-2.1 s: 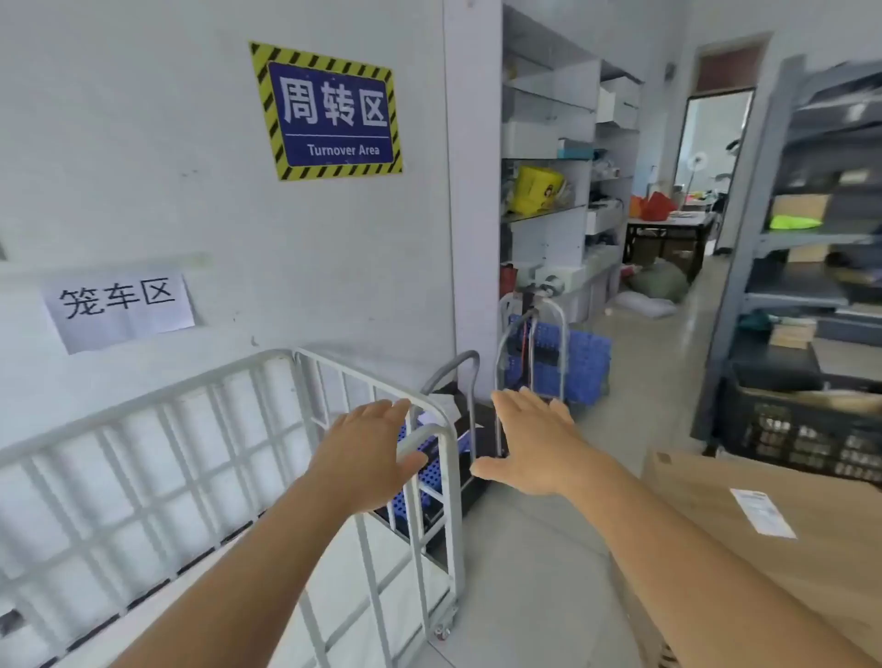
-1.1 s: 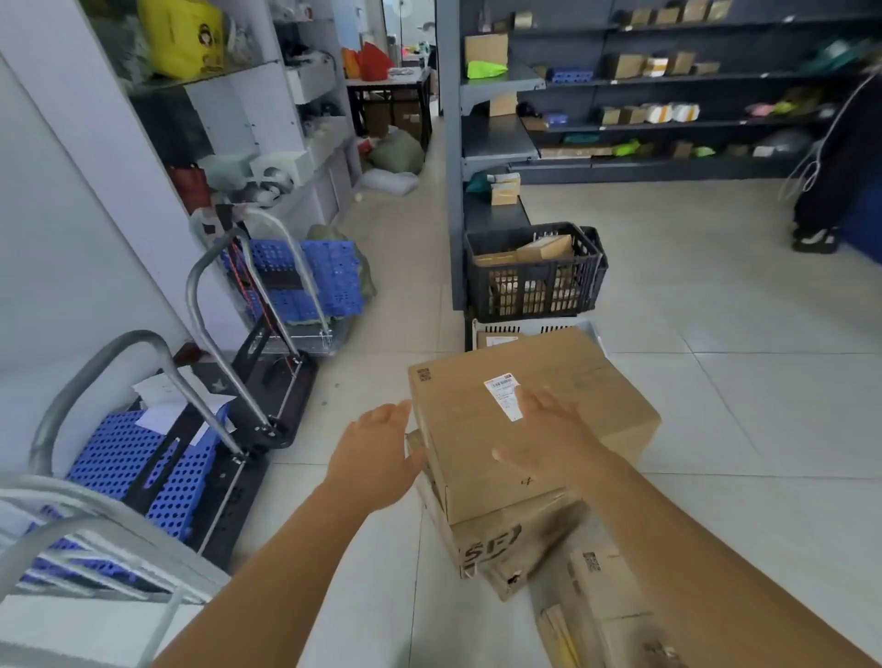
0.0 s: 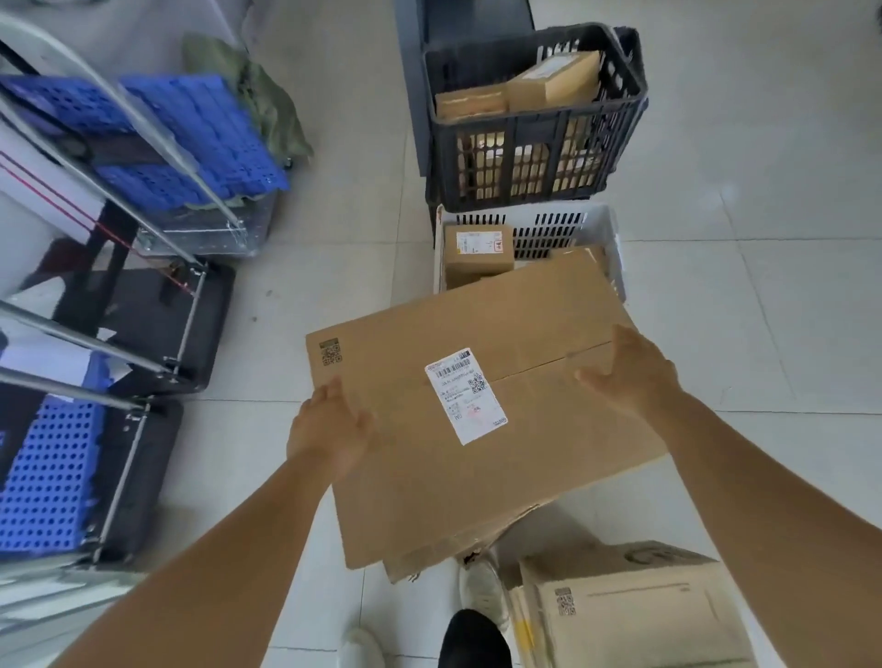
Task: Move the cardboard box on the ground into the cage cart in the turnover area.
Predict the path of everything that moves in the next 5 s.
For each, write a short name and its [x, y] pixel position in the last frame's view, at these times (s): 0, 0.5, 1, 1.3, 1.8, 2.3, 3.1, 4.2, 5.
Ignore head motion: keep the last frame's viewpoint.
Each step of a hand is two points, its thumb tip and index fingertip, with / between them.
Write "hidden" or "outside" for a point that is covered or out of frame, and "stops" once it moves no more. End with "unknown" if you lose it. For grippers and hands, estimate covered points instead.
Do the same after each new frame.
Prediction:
smooth cardboard box with white shipping label: [485, 406] [490, 410] [487, 402] [454, 388] [269, 388] outside hidden hidden outside
left hand: [368, 408]/[336, 376] [375, 424]/[331, 414] [365, 428]/[327, 423] [312, 423]/[267, 417] outside unknown
right hand: [577, 364]/[618, 324] [582, 365]/[629, 315] [580, 361]/[619, 314] [556, 342]/[604, 282] [424, 301]/[493, 202] outside/[47, 91] unknown

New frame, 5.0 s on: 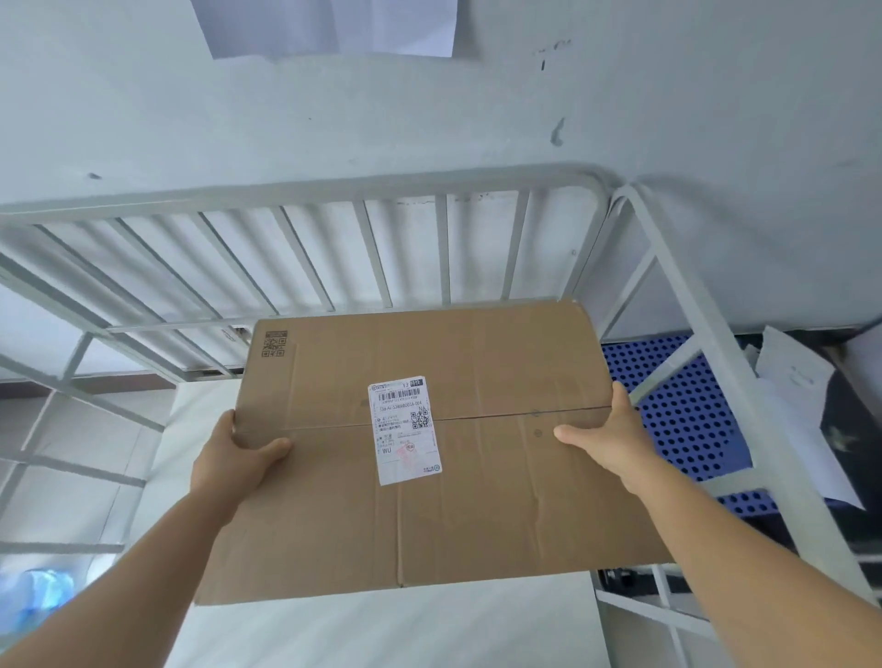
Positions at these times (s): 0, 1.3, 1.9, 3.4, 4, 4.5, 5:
smooth cardboard box with white shipping label: [427, 448] [454, 424] [461, 412] [542, 489] stops
left hand: [290, 441]/[250, 415] [374, 425]/[353, 409] [379, 419]/[353, 400] [546, 637]/[551, 518] outside unknown
right hand: [555, 429]/[616, 379] [525, 414]/[558, 384] [523, 408]/[555, 379] [615, 656]/[686, 557] unknown

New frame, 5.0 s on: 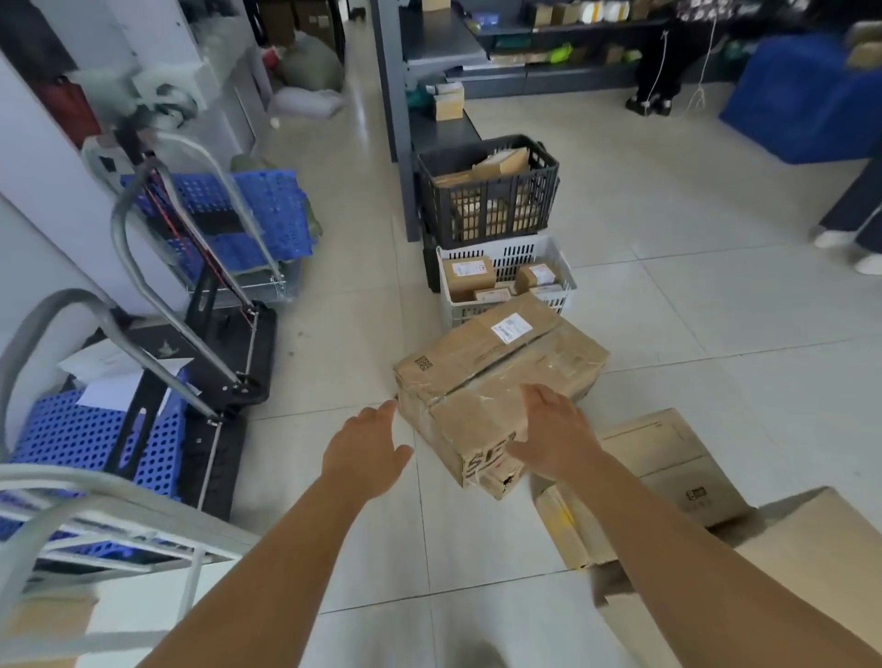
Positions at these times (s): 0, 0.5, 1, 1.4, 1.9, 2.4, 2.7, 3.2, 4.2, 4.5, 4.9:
worn cardboard box with clear tape: [499, 379] [499, 379] [499, 379] [499, 379] [504, 373] [500, 370] [484, 357] [434, 313] [162, 248] outside outside
left hand: [410, 437]/[391, 392] [433, 364]/[419, 339] [446, 365]/[427, 350] [456, 386]/[427, 382] [457, 404]/[420, 403] [447, 402]/[417, 401] [423, 389]/[392, 386] [342, 347]/[290, 339] outside outside unknown
right hand: [506, 440]/[523, 378] [512, 356]/[532, 315] [538, 340]/[553, 315] [552, 343]/[562, 322] [548, 347]/[560, 318] [543, 344]/[557, 311] [534, 330]/[550, 296] [505, 287]/[536, 245] [310, 178]/[342, 107] [161, 194]/[192, 93] outside

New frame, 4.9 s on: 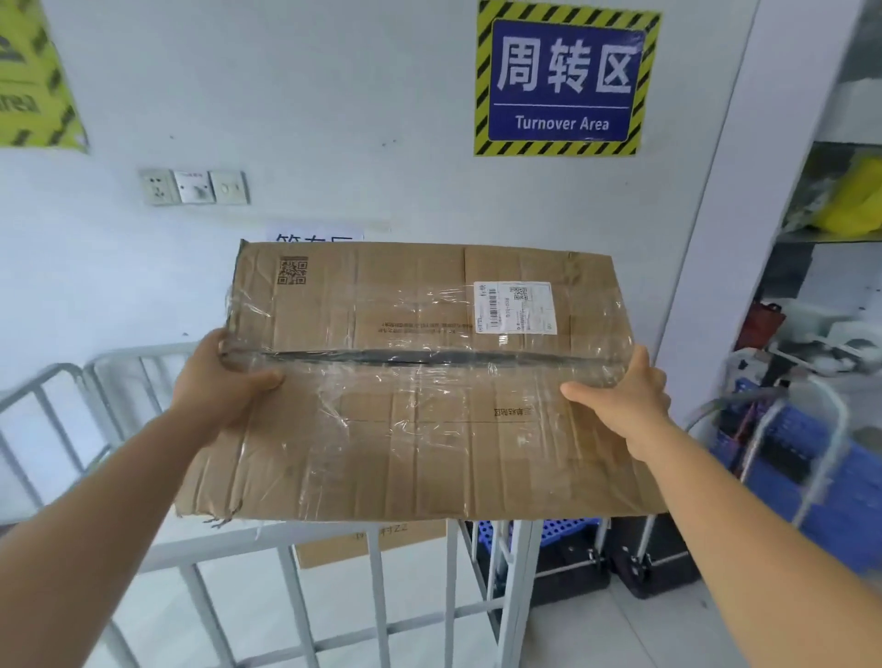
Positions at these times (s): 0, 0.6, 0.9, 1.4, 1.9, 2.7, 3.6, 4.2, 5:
worn cardboard box with clear tape: [425, 383] [195, 378] [155, 393] [145, 421] [142, 448] [161, 492] [203, 502] [197, 487] [160, 466]
left hand: [283, 375]/[234, 334] [34, 384]/outside outside [24, 429]/outside [37, 455]/[12, 446] [80, 498]/[61, 488] [124, 519]/[112, 507] [142, 504]/[129, 488] [158, 444]/[165, 420]
right hand: [560, 385]/[633, 344] [323, 369]/[390, 334] [266, 377]/[326, 340] [240, 402]/[289, 372] [224, 433]/[272, 408] [229, 480]/[273, 457] [250, 497]/[288, 473] [238, 491]/[269, 465] [199, 448]/[231, 419]

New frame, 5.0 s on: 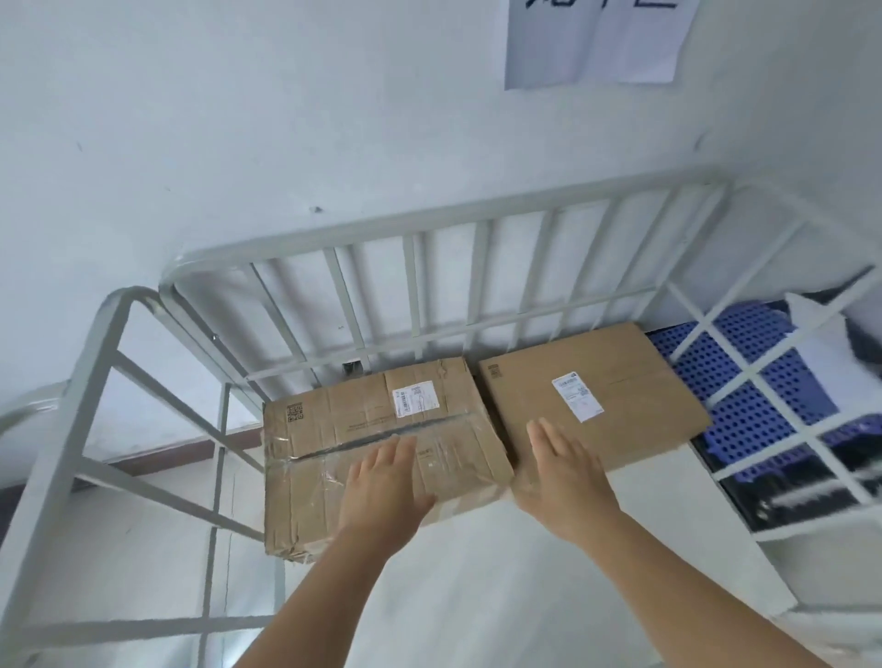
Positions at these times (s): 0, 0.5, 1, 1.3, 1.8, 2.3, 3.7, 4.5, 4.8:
left hand: [437, 482]/[412, 421] [709, 600]/[690, 481] outside unknown
right hand: [512, 480]/[531, 411] [781, 636]/outside outside unknown

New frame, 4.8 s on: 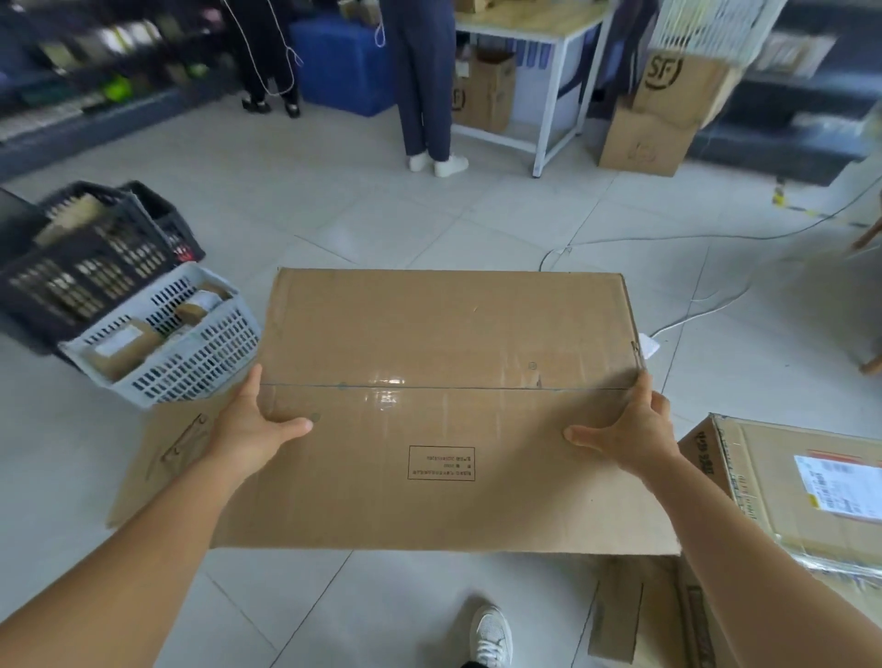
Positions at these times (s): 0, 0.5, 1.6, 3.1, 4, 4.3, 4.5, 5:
plain cardboard box with black rectangular stamp: [448, 410] [255, 430] hidden hidden outside outside outside outside
left hand: [311, 422]/[256, 361] [7, 528]/outside unknown
right hand: [564, 431]/[642, 367] [417, 406]/[490, 302] unknown

